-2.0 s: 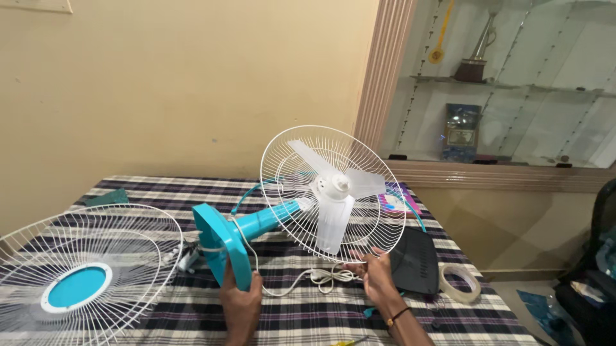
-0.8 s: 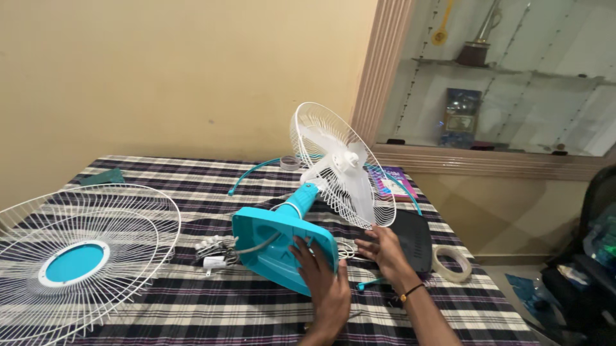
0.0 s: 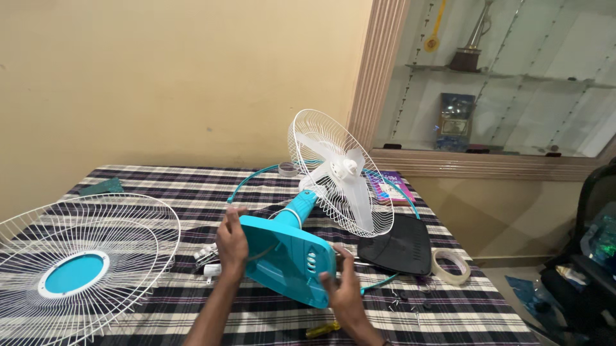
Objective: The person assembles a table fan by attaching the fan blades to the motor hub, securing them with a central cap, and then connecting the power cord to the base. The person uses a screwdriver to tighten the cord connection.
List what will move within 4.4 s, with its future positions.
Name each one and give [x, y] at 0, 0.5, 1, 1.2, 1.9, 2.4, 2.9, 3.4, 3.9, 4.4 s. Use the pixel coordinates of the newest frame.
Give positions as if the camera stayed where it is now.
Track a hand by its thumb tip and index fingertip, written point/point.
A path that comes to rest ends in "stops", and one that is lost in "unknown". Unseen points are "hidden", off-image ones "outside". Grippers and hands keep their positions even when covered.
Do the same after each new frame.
black push-button switch with wires: [206, 256] [206, 256] [206, 256] [206, 256] [243, 270] [223, 284] [262, 292] [306, 275] [336, 267] [338, 270]
white cylindrical capacitor: [212, 271] [212, 271] [212, 271] [212, 271] [232, 288] [216, 304] [252, 321] [319, 301] [369, 285] [365, 284]
left hand: [230, 209]/[245, 212] [254, 218]/[272, 230] [275, 231]/[285, 238] [272, 231]/[283, 235] [238, 288]/[245, 256] [239, 295]/[230, 284] [276, 306]/[268, 295] [311, 281]/[304, 272] [313, 254]/[314, 250] [290, 284]/[292, 282]
right hand: [326, 268]/[334, 249] [342, 268]/[352, 257] [359, 256]/[359, 254] [358, 254]/[359, 255] [348, 265]/[358, 254] [349, 267]/[378, 245] [341, 276]/[348, 265] [303, 305]/[317, 266] [333, 279]/[326, 265] [334, 280]/[331, 266]

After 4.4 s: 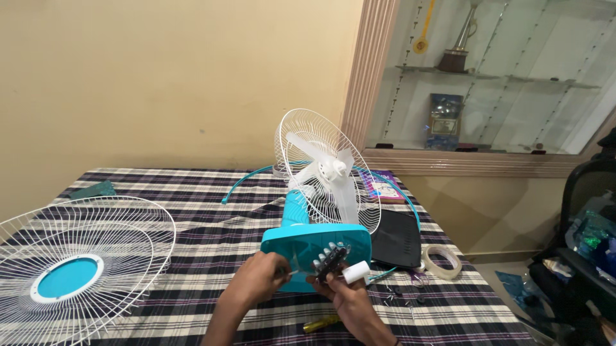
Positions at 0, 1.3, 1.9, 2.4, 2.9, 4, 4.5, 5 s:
black push-button switch with wires: [331, 262] [344, 253] [344, 252] [348, 251] [344, 257] [351, 265] [345, 259] [346, 253]
white cylindrical capacitor: [356, 272] [366, 271] [363, 272] [363, 267] [353, 284] [321, 293] stops
left hand: [286, 279]/[287, 277] [277, 267]/[263, 242] [299, 251]/[287, 234] [337, 264]/[336, 244] [328, 256]/[331, 251] [341, 262]/[345, 254] [332, 239]/[333, 220] [345, 258]/[344, 220]
right hand: [328, 274]/[325, 261] [341, 264]/[338, 257] [339, 265]/[339, 255] [341, 267]/[336, 265] [330, 278]/[323, 282] [353, 277]/[357, 270] [347, 272]/[346, 271] [345, 271]/[346, 270]

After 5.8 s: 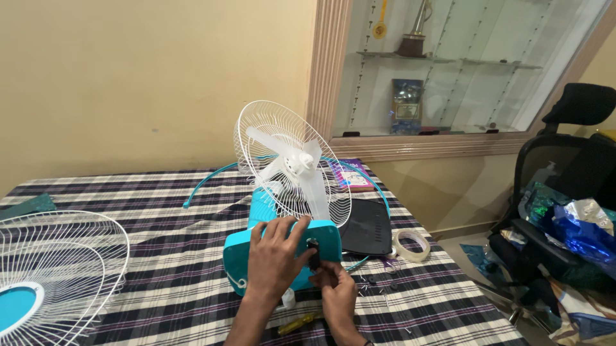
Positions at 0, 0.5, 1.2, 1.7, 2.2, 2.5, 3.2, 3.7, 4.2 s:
left hand: [312, 252]/[306, 217] [311, 252]/[305, 217] [313, 251]/[304, 218] [313, 255]/[305, 217] [304, 260]/[301, 245] [331, 284]/[334, 271] [367, 290]/[366, 263] [367, 285]/[363, 275] [364, 286]/[362, 280]
right hand: [320, 269]/[317, 263] [320, 274]/[319, 263] [314, 275]/[338, 244] [312, 270]/[331, 248] [322, 279]/[346, 237] [351, 274]/[355, 249] [384, 264]/[380, 259] [384, 267]/[379, 263] [383, 269]/[378, 264]

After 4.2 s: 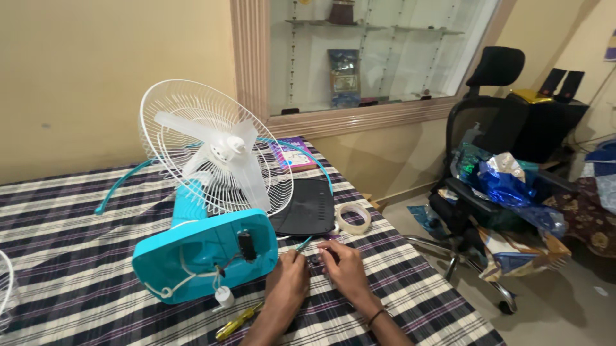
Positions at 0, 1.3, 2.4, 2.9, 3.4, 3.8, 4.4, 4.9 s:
small metal screw: [311, 261] [305, 249] [305, 258] [280, 250] [249, 237] [246, 236] stops
left hand: [306, 270]/[303, 264] [301, 250]/[298, 238] [204, 220]/[200, 211] [250, 244]/[221, 214] [249, 246]/[222, 217] [251, 245]/[222, 217] [254, 246]/[222, 220] [251, 240]/[222, 218]
right hand: [322, 251]/[317, 246] [311, 254]/[308, 245] [305, 261]/[304, 258] [282, 254]/[282, 250] [251, 243]/[253, 238] [249, 241]/[250, 234] stops

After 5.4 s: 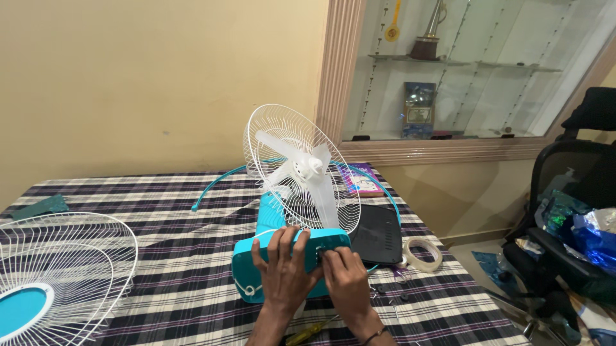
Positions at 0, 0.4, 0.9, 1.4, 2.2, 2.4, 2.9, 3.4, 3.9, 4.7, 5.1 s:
left hand: [330, 261]/[308, 234] [330, 259]/[309, 234] [330, 265]/[309, 235] [331, 262]/[309, 234] [355, 272]/[338, 247] [382, 296]/[385, 282] [375, 299]/[374, 287] [383, 298]/[376, 289] [378, 298]/[373, 291] [374, 277]/[373, 274] [370, 278]/[368, 278]
right hand: [323, 258]/[326, 253] [324, 256]/[328, 253] [329, 261]/[335, 252] [327, 261]/[330, 253] [394, 269]/[396, 266] [399, 274]/[400, 268] [400, 279]/[400, 276] [388, 285]/[388, 282] [391, 282]/[390, 278] [393, 276]/[390, 270] [377, 288]/[372, 276]

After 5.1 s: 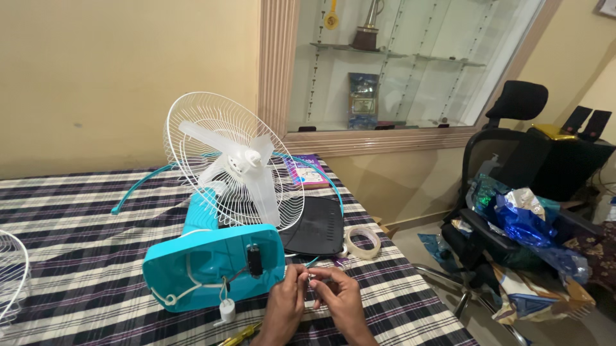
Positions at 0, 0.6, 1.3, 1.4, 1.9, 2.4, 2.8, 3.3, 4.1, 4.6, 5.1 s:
small metal screw: [309, 277] [307, 278] [282, 287] [275, 286] [264, 282] [265, 280] [263, 278] stops
left hand: [305, 274]/[304, 274] [301, 278]/[297, 270] [253, 282]/[228, 246] [255, 282]/[228, 245] [254, 278]/[233, 247] [255, 280]/[236, 260] [252, 279]/[234, 261] stops
right hand: [312, 283]/[308, 272] [312, 282]/[314, 279] [284, 289]/[284, 288] [277, 289]/[276, 289] [267, 286]/[269, 280] [267, 286]/[267, 280] [266, 283]/[268, 277] [263, 285]/[266, 277] stops

